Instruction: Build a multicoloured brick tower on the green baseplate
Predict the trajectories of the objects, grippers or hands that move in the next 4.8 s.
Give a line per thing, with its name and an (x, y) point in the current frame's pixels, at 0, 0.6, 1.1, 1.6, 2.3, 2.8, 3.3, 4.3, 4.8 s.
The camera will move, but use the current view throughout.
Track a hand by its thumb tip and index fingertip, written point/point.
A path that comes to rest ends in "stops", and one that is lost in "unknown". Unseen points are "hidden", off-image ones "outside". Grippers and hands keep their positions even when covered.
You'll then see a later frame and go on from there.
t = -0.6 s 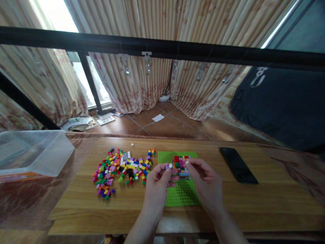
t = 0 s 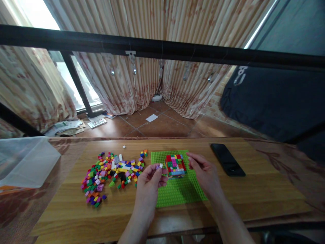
small white brick: (161, 165) (161, 166) (160, 166) (161, 166) (163, 168) (169, 169) (173, 168) (181, 166) (180, 165)
small light purple brick: (157, 166) (157, 168) (156, 168) (157, 169) (160, 169) (166, 171) (168, 171) (163, 170) (162, 169)
left hand: (165, 168)/(162, 168) (164, 168)/(162, 168) (164, 167)/(162, 168) (164, 168)/(163, 168) (166, 169)/(165, 170) (172, 172)/(174, 173) (173, 170)/(173, 171) (168, 169)/(167, 169) (167, 169)/(167, 169)
right hand: (189, 158)/(185, 155) (182, 164)/(179, 165) (182, 164)/(179, 166) (181, 158)/(182, 154) (180, 158)/(180, 155) (170, 171)/(167, 172) (192, 158)/(192, 156) (183, 163)/(181, 160) (181, 163)/(180, 164)

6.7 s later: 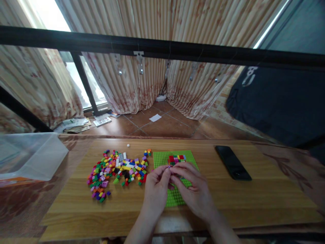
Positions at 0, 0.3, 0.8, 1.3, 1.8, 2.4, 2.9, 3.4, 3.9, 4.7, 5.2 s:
small light purple brick: (169, 169) (178, 165) (190, 160) (187, 162) (186, 162) hidden hidden hidden hidden hidden hidden
red square brick: (145, 178) (145, 178) (145, 178) (145, 178) (145, 178) (145, 178) (145, 178) (145, 178) (145, 178) (176, 179) (186, 166)
left hand: (173, 169)/(175, 170) (178, 172)/(180, 173) (171, 170)/(169, 168) (174, 175)/(171, 168) (174, 176)/(172, 166) (175, 176)/(172, 166) (178, 178)/(174, 164) (131, 164)/(130, 160) (132, 165)/(130, 161) (178, 178)/(172, 172) (177, 175)/(176, 169)
right hand: (173, 177)/(167, 171) (175, 176)/(169, 169) (191, 161)/(189, 159) (189, 162)/(185, 160) (187, 162)/(184, 161) (191, 160)/(186, 158) (190, 164)/(186, 161) (149, 184)/(145, 176) (146, 181)/(142, 176) (176, 184)/(171, 178) (191, 168)/(187, 164)

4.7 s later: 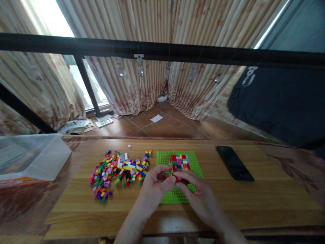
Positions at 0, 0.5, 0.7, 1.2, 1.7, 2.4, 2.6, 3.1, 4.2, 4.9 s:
red square brick: (176, 179) (187, 166) stops
left hand: (179, 178)/(173, 172) (178, 175)/(177, 169) (181, 178)/(182, 171) (188, 183)/(184, 169) (189, 184)/(187, 169) (185, 184)/(183, 167) (186, 185)/(184, 168) (164, 163)/(160, 156) (114, 163)/(115, 160) (122, 160)/(123, 159)
right hand: (176, 184)/(171, 178) (192, 168)/(188, 164) (190, 167)/(186, 163) (191, 165)/(188, 163) (188, 161)/(187, 160) (187, 161)/(186, 162) (187, 161)/(186, 162) (200, 156)/(197, 158) (145, 179)/(142, 174) (143, 175)/(144, 175)

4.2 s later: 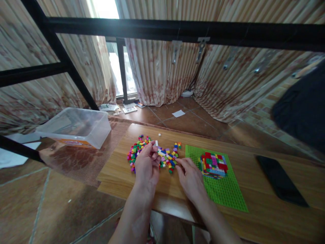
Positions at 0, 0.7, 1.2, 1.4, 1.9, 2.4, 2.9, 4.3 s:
small lime green brick: hidden hidden (188, 160) (194, 163) (215, 166) (212, 166) hidden (213, 164)
left hand: (153, 145)/(155, 143) (162, 144)/(160, 143) (190, 157)/(188, 155) (201, 161)/(195, 161) (202, 157)/(196, 157) (211, 173)/(219, 169) (216, 179)/(226, 168) (200, 168)/(202, 159)
right hand: (176, 166)/(172, 161) (174, 163)/(175, 163) (189, 164)/(186, 159) (195, 166)/(192, 162) (221, 164)/(219, 160) (219, 164)/(215, 161) (223, 165)/(215, 160) (219, 159)/(219, 154)

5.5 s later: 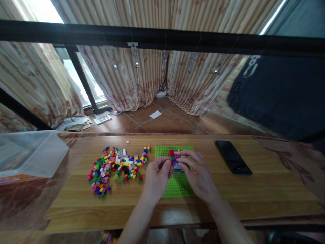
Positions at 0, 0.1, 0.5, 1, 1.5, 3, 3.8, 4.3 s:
blue brick: hidden hidden hidden hidden hidden (169, 172) (173, 164) (173, 164)
left hand: (172, 160)/(174, 163) (170, 162)/(173, 163) (172, 165)/(175, 163) (172, 165)/(175, 163) (169, 165)/(173, 162) (171, 165)/(171, 168) (169, 173)/(174, 163) (172, 174)/(173, 163)
right hand: (180, 163)/(175, 161) (179, 163)/(175, 162) (179, 160)/(178, 161) (190, 155)/(188, 156) (179, 162)/(177, 161) (169, 175)/(168, 167) (176, 168)/(172, 159) (177, 168)/(173, 163)

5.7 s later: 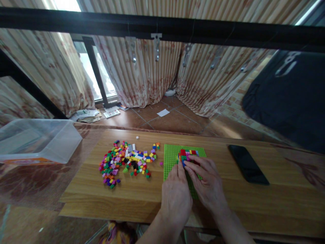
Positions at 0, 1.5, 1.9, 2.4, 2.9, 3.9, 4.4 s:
left hand: (180, 180)/(182, 164) (181, 179)/(183, 165) (181, 179)/(184, 164) (175, 177)/(180, 168) (136, 154)/(136, 150) (149, 159)/(149, 157) (171, 166)/(171, 166)
right hand: (188, 168)/(183, 163) (188, 169)/(183, 164) (186, 168)/(182, 163) (188, 171)/(183, 165) (161, 170)/(157, 164) (154, 167)/(148, 162) (170, 170)/(166, 162)

